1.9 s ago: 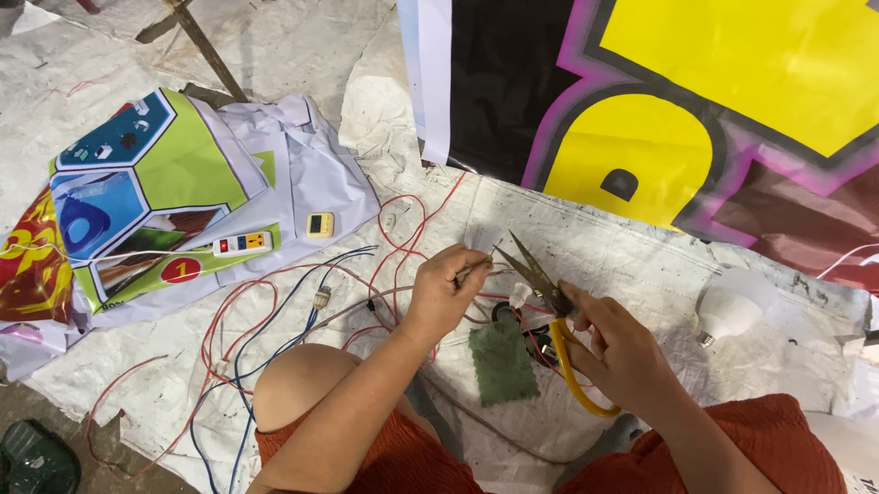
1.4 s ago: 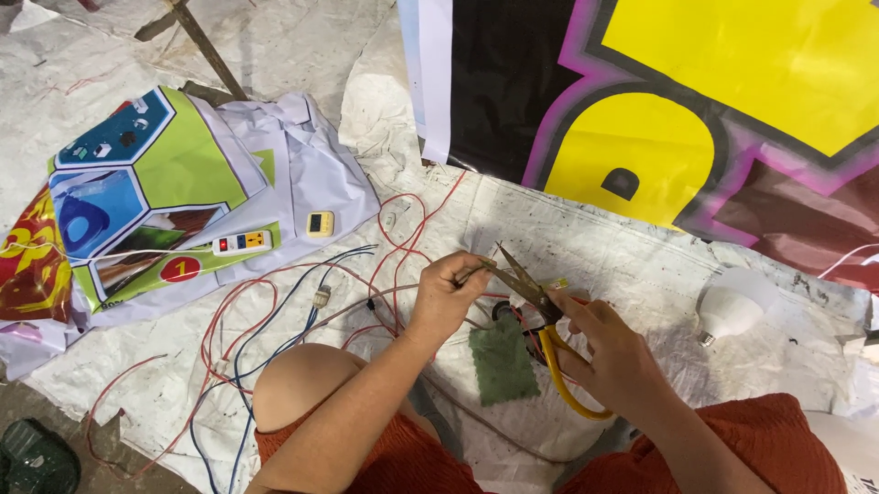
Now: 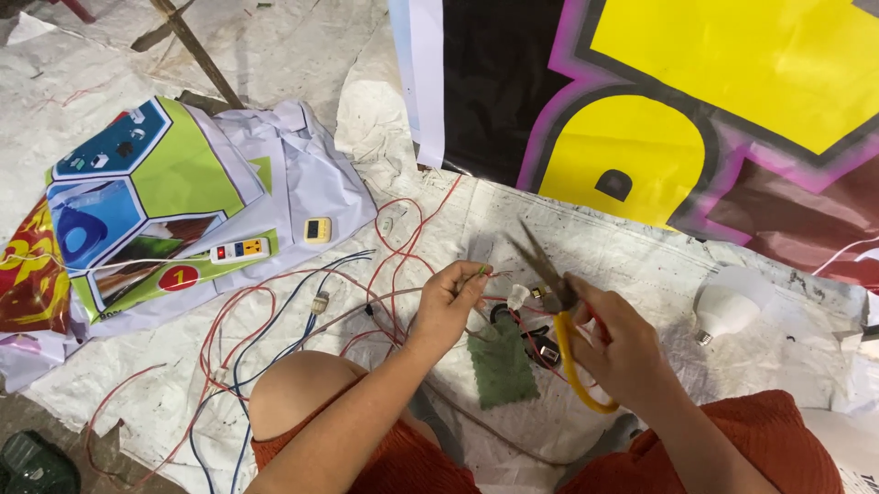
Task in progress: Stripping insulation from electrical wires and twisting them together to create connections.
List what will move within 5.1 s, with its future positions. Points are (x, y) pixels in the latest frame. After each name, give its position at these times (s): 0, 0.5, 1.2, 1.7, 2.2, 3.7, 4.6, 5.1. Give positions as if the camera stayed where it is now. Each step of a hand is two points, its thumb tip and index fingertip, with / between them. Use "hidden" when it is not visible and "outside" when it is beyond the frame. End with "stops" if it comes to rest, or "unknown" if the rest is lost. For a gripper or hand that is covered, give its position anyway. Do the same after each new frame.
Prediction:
scissors with yellow and red handles: (564, 299) (544, 309) (544, 310) (546, 309) (545, 309) (570, 292) (622, 291) (635, 301)
grey-brown sheathed cable: (467, 291) (475, 298) (471, 298) (469, 299) (468, 299) (509, 313) (529, 326) (516, 312)
left hand: (482, 282)/(489, 274) (484, 296)/(500, 280) (481, 293)/(495, 283) (481, 294)/(494, 284) (481, 294)/(493, 287) (522, 326)/(530, 324) (541, 333)/(553, 321) (532, 312)/(545, 302)
right hand: (563, 338)/(570, 280) (551, 351)/(550, 289) (557, 344)/(546, 289) (559, 339)/(549, 289) (562, 340)/(548, 289) (553, 326)/(549, 274) (585, 315)/(607, 272) (593, 321)/(625, 266)

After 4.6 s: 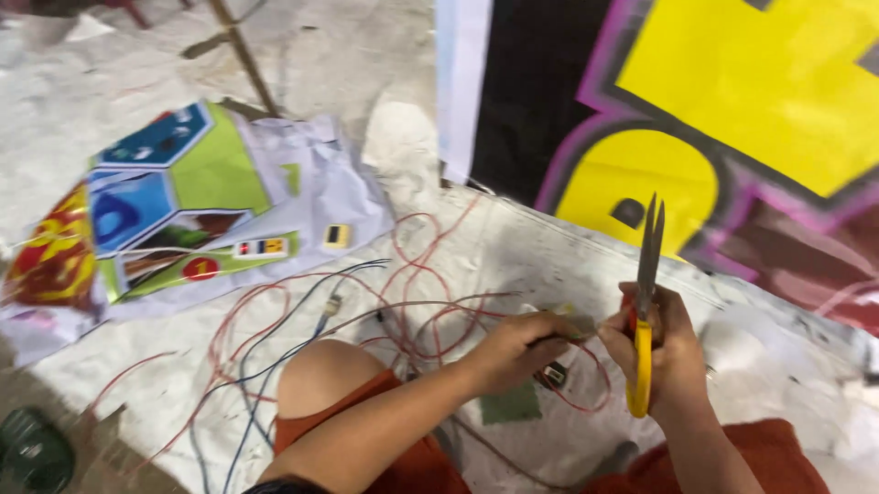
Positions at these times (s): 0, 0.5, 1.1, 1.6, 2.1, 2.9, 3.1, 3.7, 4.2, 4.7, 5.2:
scissors with yellow and red handles: (643, 313) (655, 324) (600, 322) (660, 357) (633, 303) (663, 319) (653, 316) (568, 345) (565, 346) (556, 345) (555, 347)
grey-brown sheathed cable: (549, 340) (538, 325) (535, 338) (589, 331) (555, 333) (554, 336) (516, 325) (504, 336) (504, 338) (499, 330) (497, 331)
left hand: (562, 348)/(574, 337) (554, 327)/(567, 318) (524, 355)/(527, 314) outside (242, 419)/(243, 416) (557, 346)/(570, 338) (521, 321)/(529, 312) (511, 314)/(521, 302) (512, 315)/(520, 305) (513, 318)/(512, 312) (512, 321)/(507, 319)
right hand: (605, 334)/(628, 294) (612, 341)/(647, 289) (569, 343)/(591, 300) (638, 313)/(633, 309) (599, 321)/(621, 281) (634, 332)/(649, 291) (618, 341)/(635, 312) (547, 395)/(570, 318) (543, 387)/(566, 319) (543, 379)/(564, 316) (550, 381)/(560, 318)

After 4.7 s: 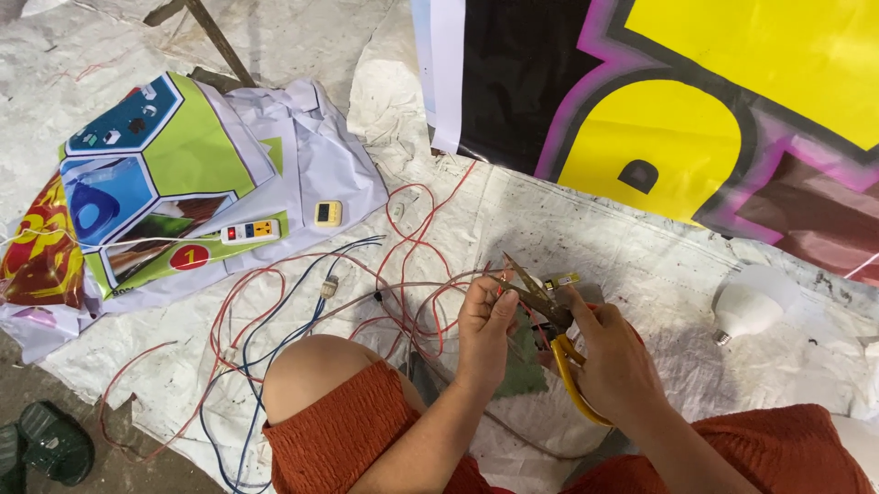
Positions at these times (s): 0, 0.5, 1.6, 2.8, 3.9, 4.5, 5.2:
scissors with yellow and red handles: (559, 320) (558, 322) (581, 290) (621, 305) (561, 324) stops
grey-brown sheathed cable: (497, 309) (495, 310) (520, 274) (556, 333) (491, 319) stops
left hand: (511, 295)/(510, 289) (511, 298)/(505, 296) (522, 277)/(525, 264) (558, 338)/(555, 328) (487, 289)/(485, 282) (488, 289)/(487, 284) (486, 285)/(481, 276)
right hand: (546, 356)/(566, 289) (553, 357)/(562, 291) (575, 316)/(571, 279) (584, 326)/(593, 286) (566, 370)/(569, 304) (566, 367)/(571, 301) (570, 364)/(573, 299)

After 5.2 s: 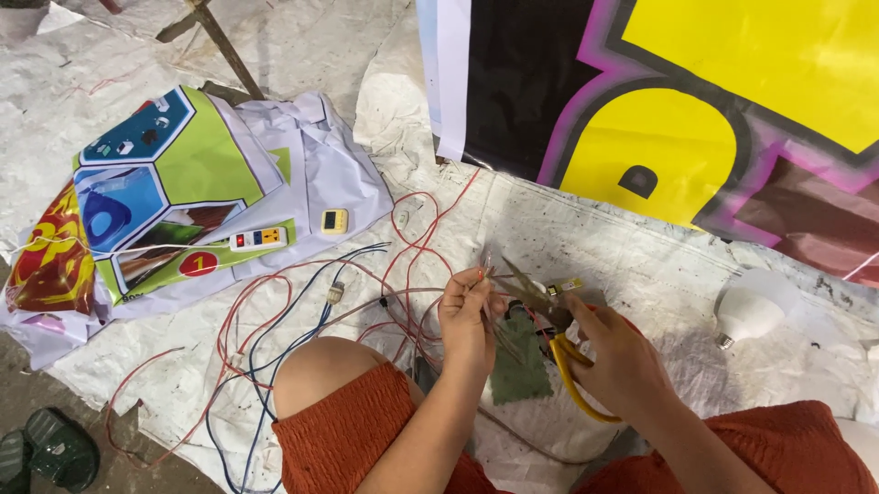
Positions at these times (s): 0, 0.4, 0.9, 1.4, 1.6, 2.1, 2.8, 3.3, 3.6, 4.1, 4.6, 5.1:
scissors with yellow and red handles: (559, 318) (556, 317) (558, 316) (560, 317) (560, 316) (583, 302) (569, 309) (565, 312) stops
grey-brown sheathed cable: (489, 313) (490, 313) (494, 315) (493, 315) (492, 315) (490, 311) (489, 309) (487, 310) (485, 308) (473, 296) stops
left hand: (483, 284)/(479, 274) (487, 285)/(485, 278) (497, 288)/(489, 281) (499, 288)/(492, 287) (499, 288)/(493, 287) (497, 287)/(495, 275) (486, 282)/(487, 271) (487, 281)/(487, 272) (486, 280)/(486, 269) (478, 277)/(485, 272) (493, 282)/(500, 286) (497, 287)/(502, 299)
right hand: (566, 360)/(568, 296) (561, 354)/(566, 292) (563, 353)/(569, 291) (566, 354)/(571, 290) (566, 354)/(572, 290) (586, 337)/(593, 274) (573, 348)/(578, 286) stops

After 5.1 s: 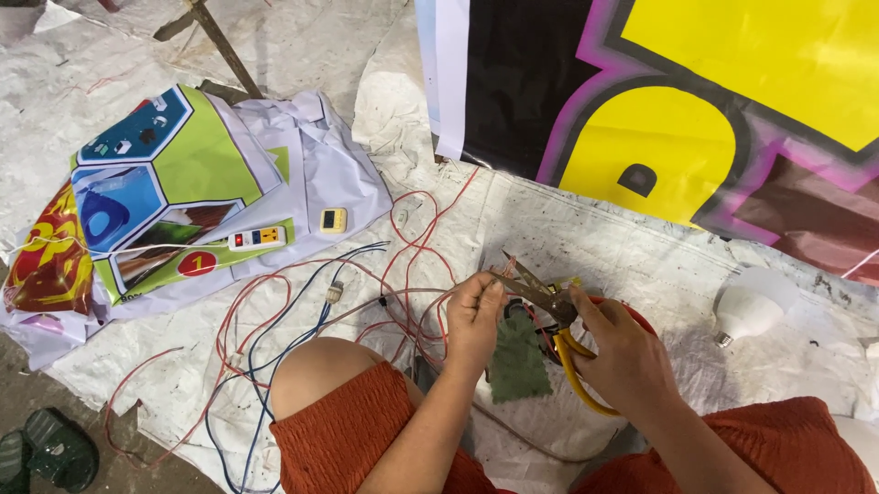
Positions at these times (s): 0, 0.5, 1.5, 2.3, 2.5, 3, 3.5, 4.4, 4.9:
scissors with yellow and red handles: (563, 313) (565, 312) (560, 308) (559, 304) (559, 305) (563, 302) (596, 293) (536, 395) (525, 389)
grey-brown sheathed cable: (479, 299) (486, 302) (486, 302) (483, 302) (482, 302) (487, 305) (522, 312) (432, 274) (445, 294)
left hand: (498, 286)/(503, 298) (506, 291)/(510, 300) (499, 289)/(506, 278) (498, 295)/(505, 289) (498, 294)/(504, 290) (499, 293)/(507, 286) (524, 303)/(536, 295) (433, 265)/(436, 245) (465, 293)/(468, 290)
right hand: (570, 350)/(576, 288) (571, 346)/(577, 287) (567, 340)/(569, 280) (576, 341)/(566, 277) (581, 339)/(565, 277) (575, 330)/(570, 277) (575, 321)/(575, 273) (540, 398)/(537, 387) (524, 302)/(525, 294)

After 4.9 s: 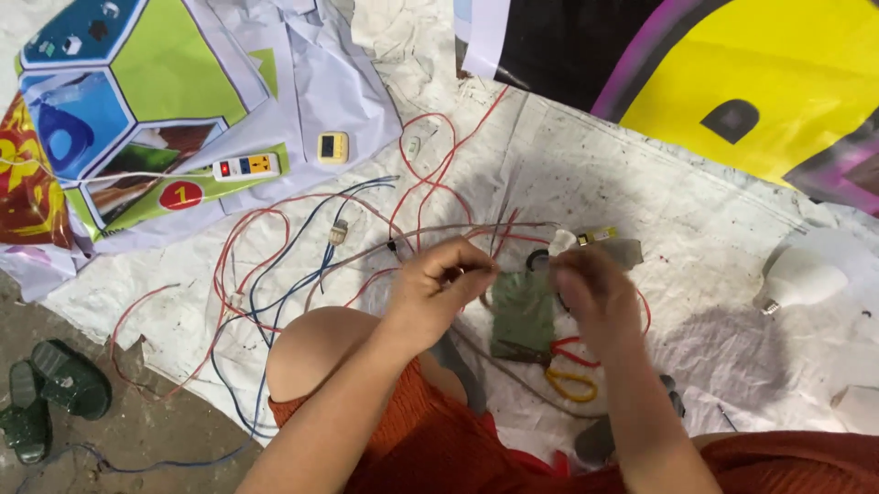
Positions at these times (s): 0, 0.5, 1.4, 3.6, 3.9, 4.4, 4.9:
grey-brown sheathed cable: (464, 279) (504, 287) (519, 299) (704, 324) (669, 339) (640, 345) (647, 350)
blue wire with white connector: (338, 233) (338, 233) (338, 233) (338, 233) (342, 307) (408, 312) (408, 312)
left hand: (489, 277)/(494, 273) (510, 288)/(518, 286) (521, 299)/(533, 305) (343, 293)/(331, 284) (364, 330)/(359, 330) (349, 282)/(339, 285) (277, 259)/(282, 245)
right hand: (560, 275)/(560, 263) (531, 293)/(529, 299) (536, 311)/(524, 288) (780, 268)/(778, 258) (739, 259)/(735, 253) (674, 253)/(667, 248) (685, 240)/(679, 233)

